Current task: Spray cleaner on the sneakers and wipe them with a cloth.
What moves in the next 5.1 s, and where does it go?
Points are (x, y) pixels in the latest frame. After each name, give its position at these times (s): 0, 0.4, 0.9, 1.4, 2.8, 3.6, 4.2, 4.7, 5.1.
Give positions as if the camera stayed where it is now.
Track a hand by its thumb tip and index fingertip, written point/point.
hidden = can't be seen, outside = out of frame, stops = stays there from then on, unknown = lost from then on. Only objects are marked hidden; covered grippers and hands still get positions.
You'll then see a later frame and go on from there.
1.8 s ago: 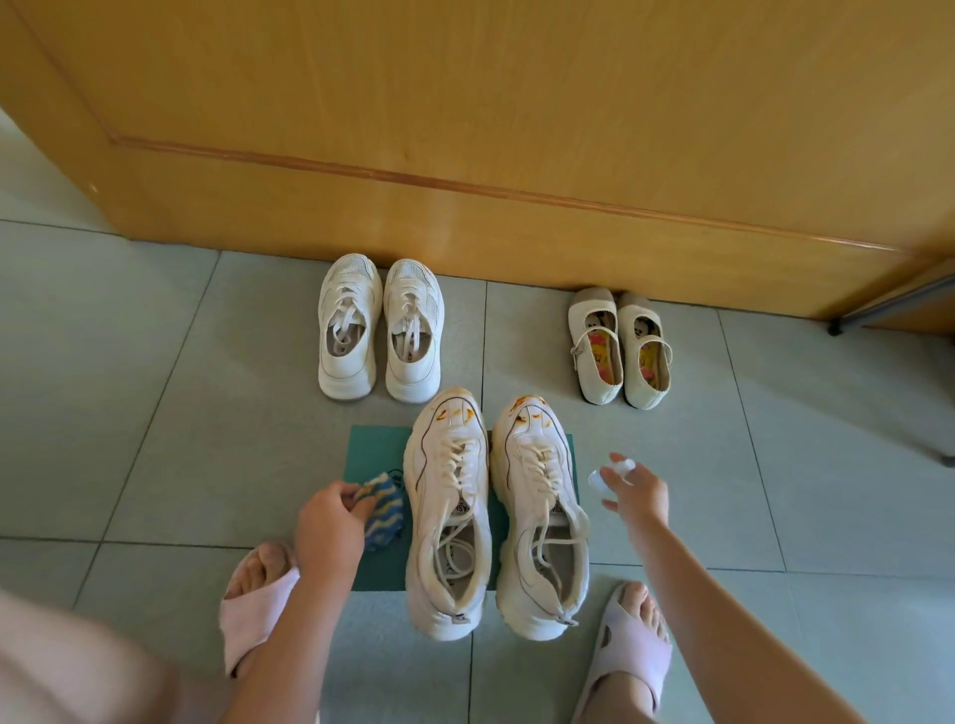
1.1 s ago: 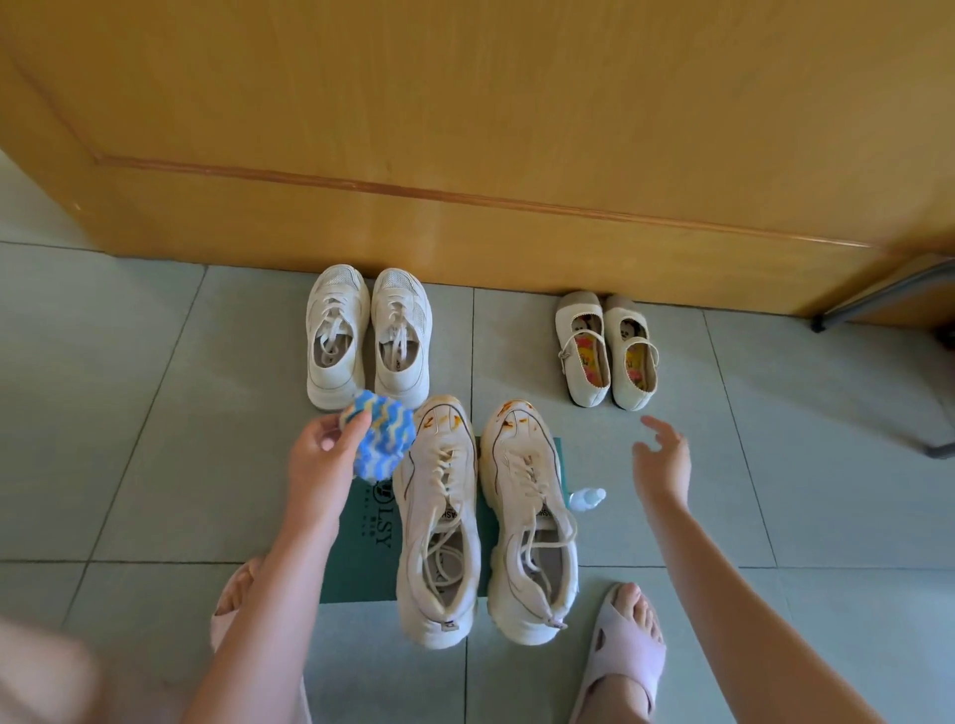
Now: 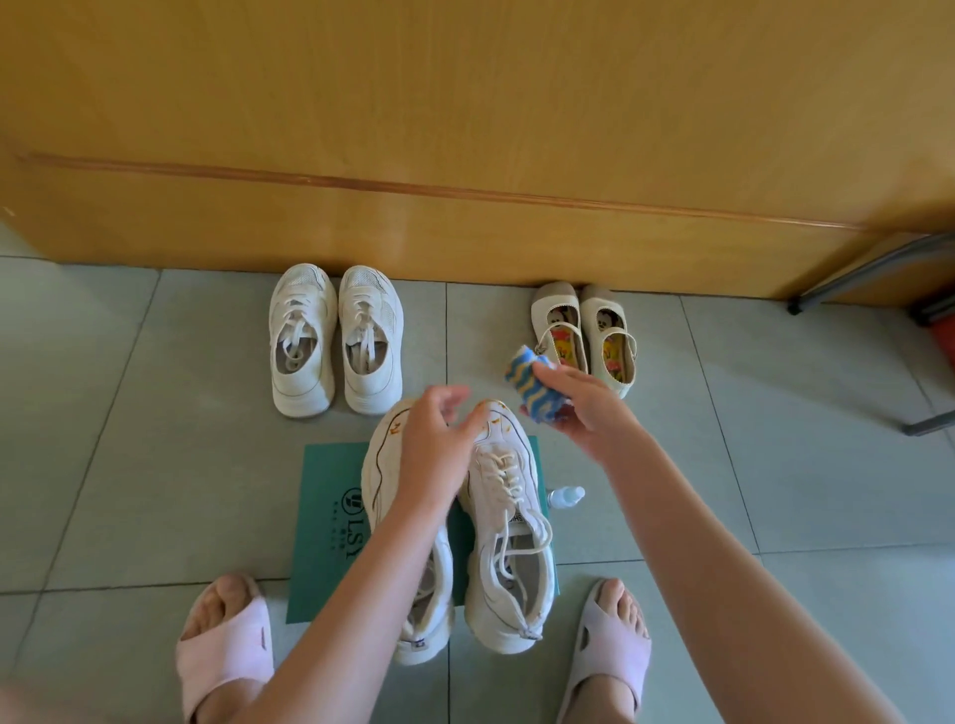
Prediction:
blue wavy-striped cloth: (536, 385) (510, 411) (493, 406) (469, 430) (517, 433) (525, 432) (508, 387) (533, 426) (530, 420)
left hand: (490, 403)/(469, 385) (537, 491)/(477, 463) (514, 498)/(468, 466) (515, 495)/(461, 466) (514, 498)/(465, 467) (515, 488)/(475, 474) (507, 499)/(466, 475) stops
right hand: (532, 370)/(531, 375) (494, 395)/(502, 398) (489, 392)/(487, 399) (465, 422)/(459, 429) (532, 460)/(515, 442) (526, 433)/(520, 419) (505, 391)/(509, 377) (527, 431)/(554, 395) (531, 422)/(533, 407)

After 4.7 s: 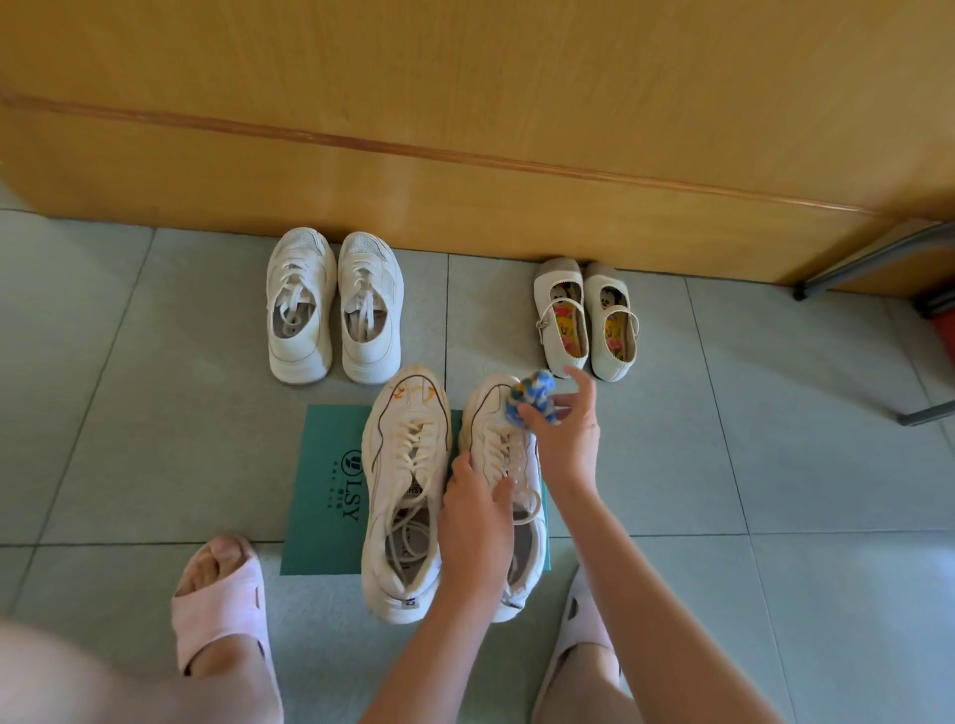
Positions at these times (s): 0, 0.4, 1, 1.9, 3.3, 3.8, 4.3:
blue wavy-striped cloth: (533, 399) (530, 393) (527, 407) (463, 400) (475, 396) (485, 362) (525, 400)
right hand: (526, 403)/(555, 368) (530, 395)/(532, 381) (516, 416)/(532, 399) (473, 408)/(464, 386) (480, 403)/(476, 388) (498, 365)/(486, 333) (528, 410)/(529, 387)

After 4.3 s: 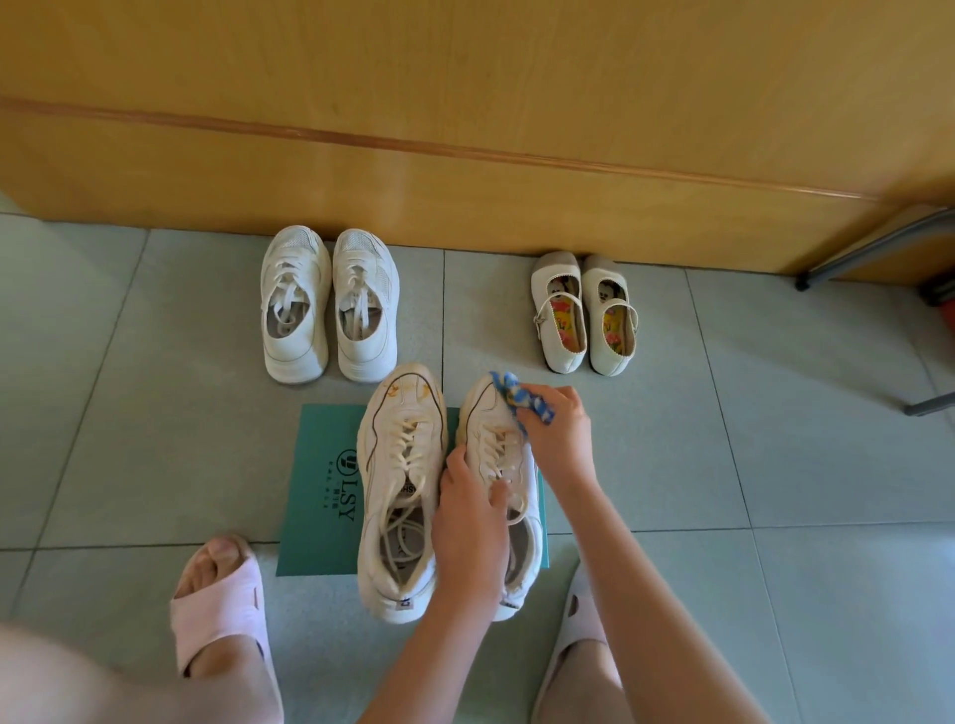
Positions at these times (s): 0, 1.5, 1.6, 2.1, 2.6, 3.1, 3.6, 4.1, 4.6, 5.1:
blue wavy-striped cloth: (521, 397) (473, 398) (493, 381) (515, 405) (543, 421) (476, 371) (464, 391) (520, 387) (560, 424) (537, 408)
right hand: (524, 407)/(525, 384) (472, 405)/(472, 380) (490, 387)/(493, 368) (508, 413)/(515, 397) (540, 425)/(543, 431) (473, 376)/(483, 388) (464, 380)/(470, 378) (523, 387)/(540, 409) (568, 406)/(582, 386) (524, 409)/(531, 418)

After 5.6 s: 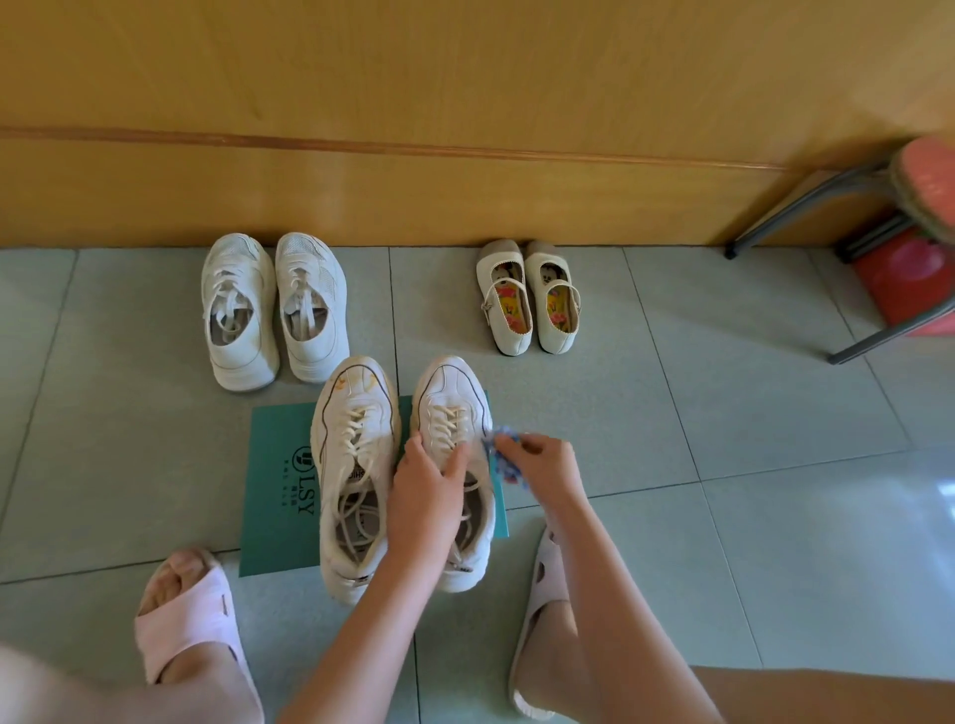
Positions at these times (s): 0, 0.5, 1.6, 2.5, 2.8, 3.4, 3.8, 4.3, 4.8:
blue wavy-striped cloth: (506, 452) (488, 425) (481, 614) (423, 454) (385, 425) (409, 434) (388, 423) (386, 425) (412, 383)
left hand: (464, 437)/(418, 424) (465, 460)/(422, 424) (454, 456)/(422, 429) (419, 439)/(420, 419) (373, 416)/(376, 401) (390, 418)/(380, 407) (387, 409)/(396, 402) (388, 415)/(382, 406) (420, 372)/(403, 367)
right hand: (495, 436)/(494, 457) (475, 428)/(487, 454) (469, 594)/(467, 609) (443, 406)/(424, 416) (452, 454)/(470, 432) (458, 395)/(452, 384) (395, 436)/(408, 395) (436, 421)/(461, 391) (455, 468)/(485, 426)

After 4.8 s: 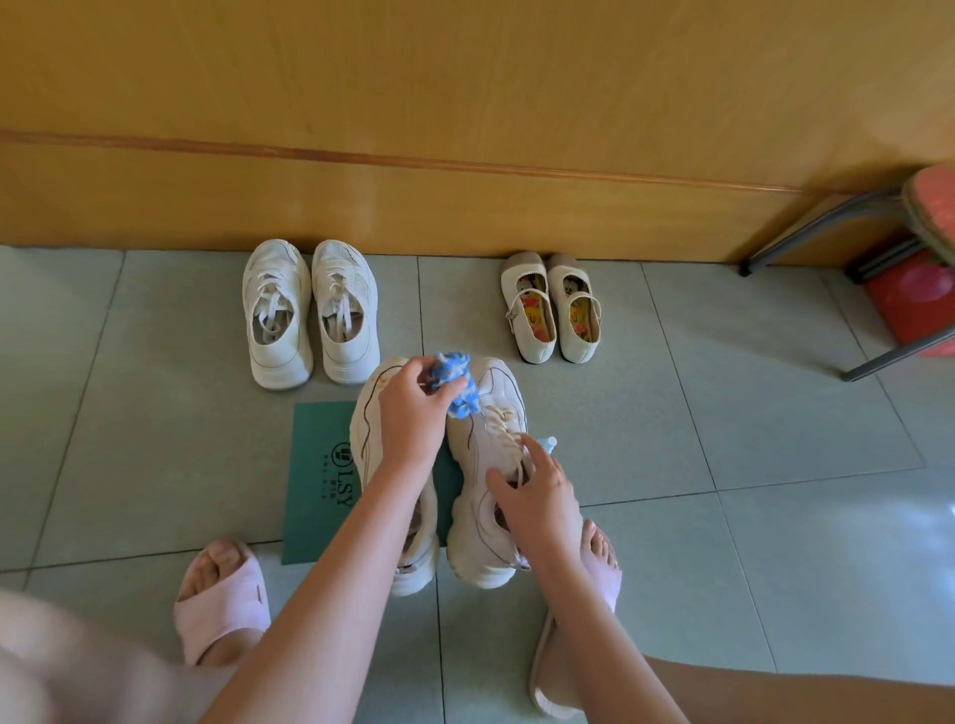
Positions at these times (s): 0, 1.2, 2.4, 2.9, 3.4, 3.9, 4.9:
blue wavy-striped cloth: (454, 384) (480, 380) (514, 361) (513, 426) (494, 450) (498, 473) (507, 600)
chunky white sneaker with black piping (right shoe): (489, 472) (513, 471) (511, 473) (506, 471) (501, 472) (496, 473) (491, 472)
left hand: (462, 373)/(444, 368) (479, 373)/(469, 367) (515, 356)/(505, 344) (518, 422)/(501, 423) (501, 439)/(485, 446) (503, 466)/(487, 461) (504, 597)/(492, 584)
right hand: (493, 466)/(520, 427) (531, 474)/(540, 437) (523, 472)/(539, 432) (525, 475)/(539, 436) (522, 470)/(533, 436) stops

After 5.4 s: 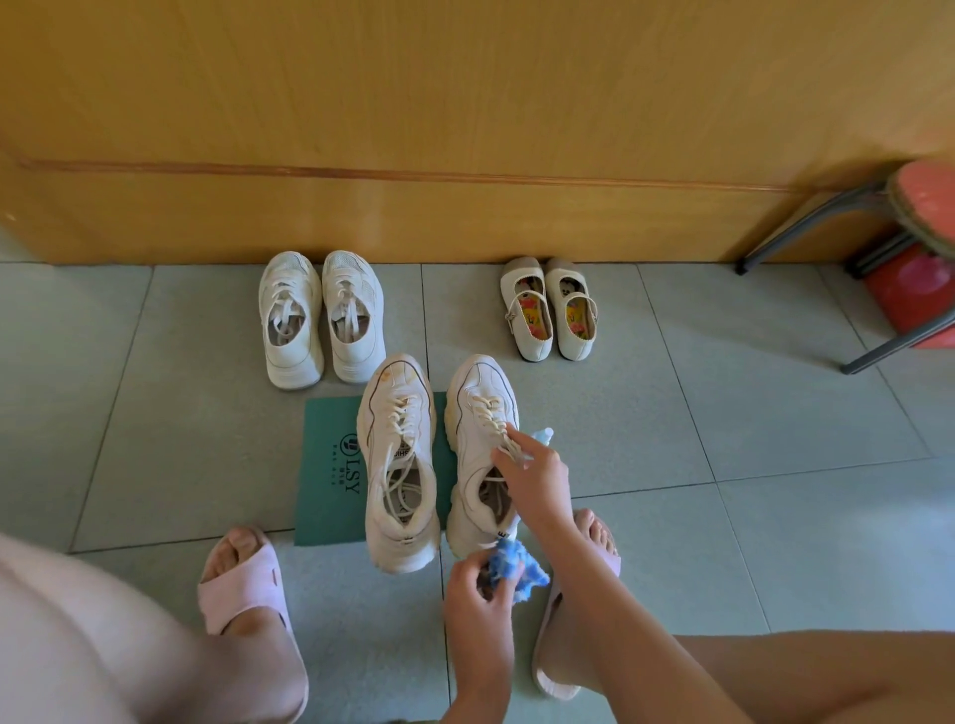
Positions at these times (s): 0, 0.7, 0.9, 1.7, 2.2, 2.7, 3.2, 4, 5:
blue wavy-striped cloth: (515, 569) (410, 444) (399, 432) (396, 425) (413, 397) (448, 352) (398, 370) (385, 358) (393, 361)
left hand: (516, 560)/(499, 550) (400, 435)/(414, 427) (394, 424)/(403, 410) (389, 428)/(381, 398) (361, 418)/(356, 411) (411, 419)/(361, 424) (409, 426)/(371, 424) stops
right hand: (498, 449)/(507, 419) (462, 415)/(439, 427) (433, 420)/(406, 439) (395, 413)/(399, 416) (420, 385)/(418, 397) (450, 346)/(450, 334) (384, 359)/(385, 363) (387, 349)/(389, 359) (383, 371)/(383, 357)

